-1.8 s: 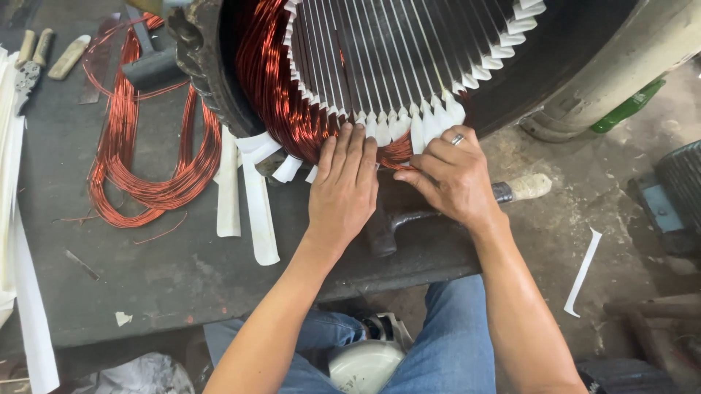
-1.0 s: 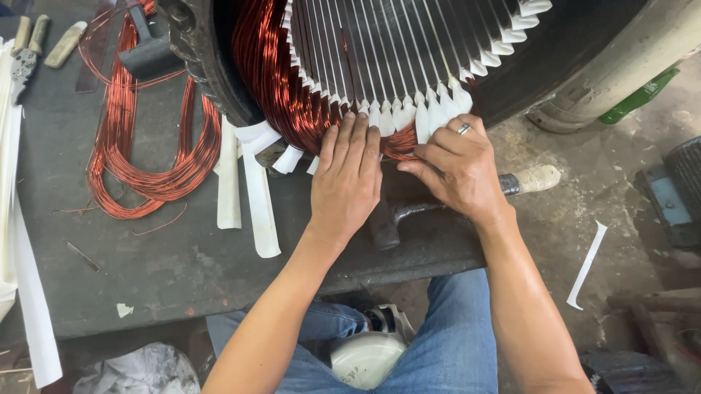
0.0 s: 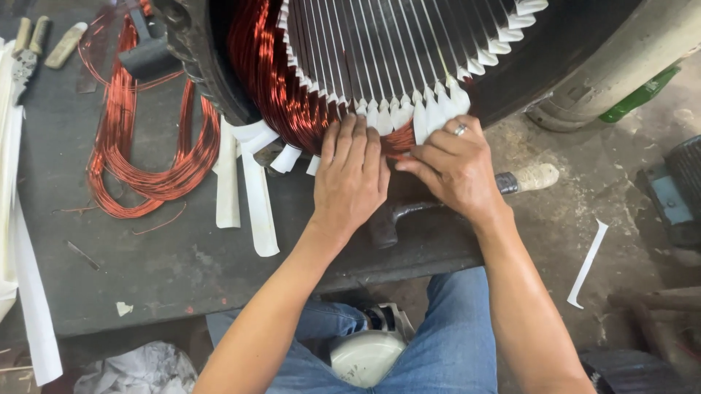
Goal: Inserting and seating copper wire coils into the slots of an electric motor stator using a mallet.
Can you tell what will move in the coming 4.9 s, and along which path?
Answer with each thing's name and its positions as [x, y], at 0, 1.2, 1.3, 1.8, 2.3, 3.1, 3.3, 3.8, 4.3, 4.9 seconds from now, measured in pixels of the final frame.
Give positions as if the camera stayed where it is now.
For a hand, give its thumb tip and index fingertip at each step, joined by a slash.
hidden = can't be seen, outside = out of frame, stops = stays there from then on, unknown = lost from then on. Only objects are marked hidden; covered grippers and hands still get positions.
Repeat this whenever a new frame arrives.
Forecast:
copper wire coil: [396, 151] [398, 153] [400, 158] [400, 156] [398, 157] [423, 161] [424, 156] [413, 146] [422, 142] [429, 142]
left hand: [383, 152]/[372, 127] [389, 156]/[374, 130] [393, 162]/[377, 135] [402, 163]/[377, 132] [409, 167]/[376, 134] [405, 176]/[383, 147] [414, 180]/[395, 154] [418, 166]/[392, 146] [406, 139]/[393, 131] [406, 157]/[391, 136]
right hand: [395, 165]/[415, 158] [395, 167]/[413, 159] [399, 173]/[418, 163] [398, 168]/[418, 163] [398, 169]/[418, 163] [452, 152]/[460, 135] [431, 161]/[442, 144] [421, 151]/[442, 137] [426, 143]/[449, 139] [441, 144]/[469, 130]

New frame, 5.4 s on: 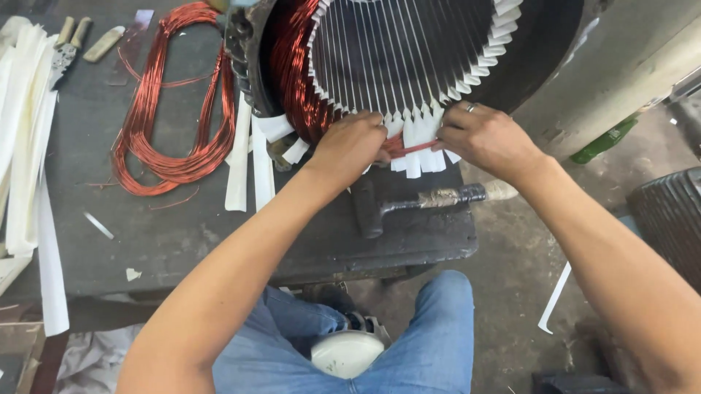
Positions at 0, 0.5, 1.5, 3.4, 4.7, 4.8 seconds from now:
black mallet with taped handle: [427, 199] [427, 199] [538, 187] [393, 207] [501, 199] [395, 196]
copper wire coil: [412, 149] [419, 148] [437, 143] [429, 146] [406, 147] [447, 128]
left hand: [388, 162]/[377, 145] [396, 159]/[382, 141] [422, 151]/[409, 150] [423, 187]/[427, 136] [447, 205]/[443, 140] [443, 204]/[441, 139]
right hand: [431, 146]/[444, 140] [453, 166]/[455, 151] [557, 240]/[561, 194] [412, 203]/[419, 167] [497, 258]/[456, 231] [408, 225]/[399, 210]

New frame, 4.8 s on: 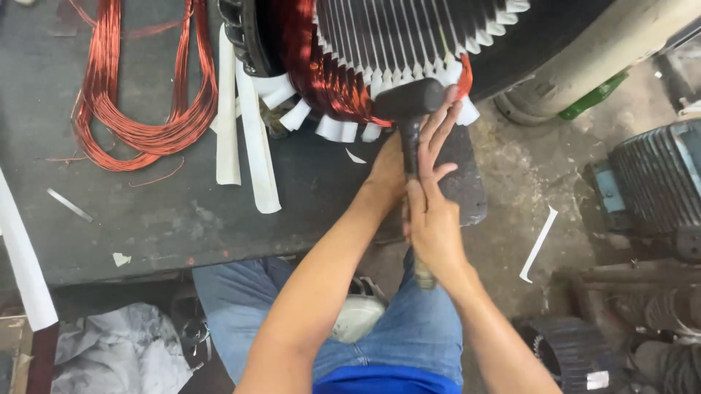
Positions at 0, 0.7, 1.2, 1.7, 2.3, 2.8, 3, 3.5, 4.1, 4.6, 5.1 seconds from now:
black mallet with taped handle: [413, 164] [468, 134] [486, 140] [445, 179] stops
copper wire coil: [462, 85] [419, 107] [425, 105] [421, 105] [398, 108] stops
left hand: [452, 170]/[457, 98] [405, 156]/[408, 104] [404, 155]/[411, 101] [385, 131]/[374, 116] [389, 122]/[381, 118] [370, 128]/[387, 106] [367, 124]/[384, 101] [376, 123]/[383, 101] [376, 120]/[383, 101] [376, 120]/[384, 101] [375, 126]/[384, 101]
right hand: [423, 195]/[412, 178] [481, 163]/[484, 125] [492, 168]/[495, 132] [432, 154]/[431, 130] [404, 118]/[415, 107] [421, 118]/[418, 104] [422, 117]/[418, 103] stops

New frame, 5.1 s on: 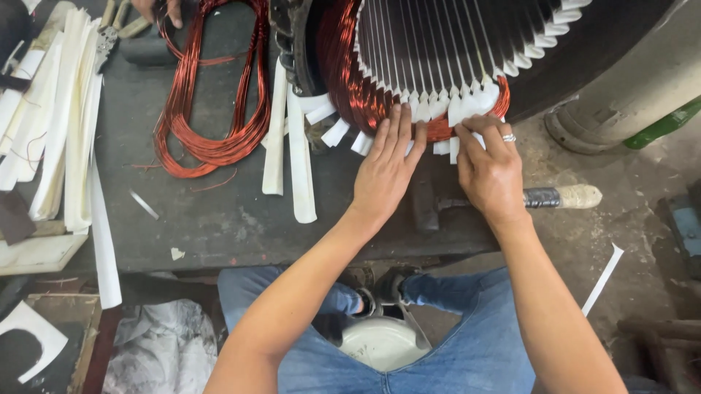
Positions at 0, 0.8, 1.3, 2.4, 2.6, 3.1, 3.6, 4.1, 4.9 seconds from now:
white insulation paper strip: [299, 159] [299, 159] [299, 159] [254, 189] [217, 219] [246, 219] [243, 210] [321, 221] [448, 193]
cream insulation paper strip: [275, 131] [275, 131] [275, 131] [275, 131] [275, 131] [294, 140] [298, 139] [324, 232] [394, 194]
copper wire coil: [439, 129] [441, 113] [444, 111] [433, 115] stops
left hand: [413, 145]/[422, 121] [410, 146]/[423, 121] [411, 147]/[423, 122] [247, 264]/[242, 244] [232, 281]/[210, 257] [263, 266]/[264, 255] [270, 258]/[263, 246] [343, 263]/[360, 250] [425, 272]/[437, 266]
right hand: [465, 137]/[458, 125] [464, 138]/[461, 125] [465, 137]/[460, 125] [314, 257]/[309, 247] [264, 260]/[264, 217] [282, 213]/[275, 181] [314, 186]/[303, 175] [384, 325]/[381, 312] [423, 313]/[431, 281]

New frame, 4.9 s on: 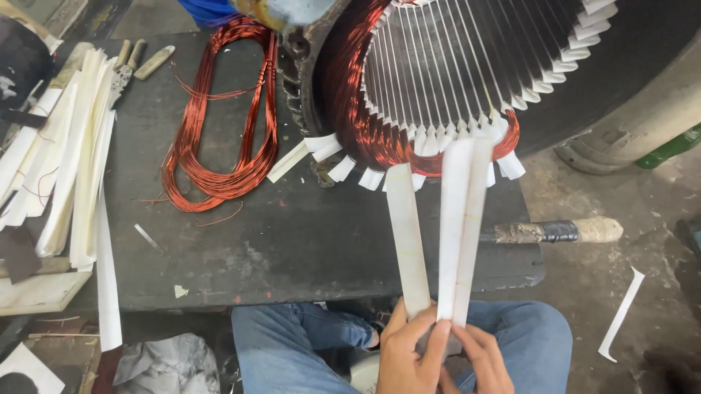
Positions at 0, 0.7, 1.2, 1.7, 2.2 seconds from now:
white insulation paper strip: [462, 232] [587, 174] [555, 109] [518, 81] [500, 43]
cream insulation paper strip: [407, 241] [486, 109] [496, 91] [492, 66] [475, 47]
left hand: [441, 319]/[453, 311] [487, 113]/[485, 117] [489, 62]/[467, 43] [495, 85]/[497, 68] [507, 103]/[507, 70]
right hand: [438, 358]/[446, 323] [621, 286]/[621, 280] [614, 180]/[617, 173] [534, 126]/[545, 95] [528, 99]/[523, 64]

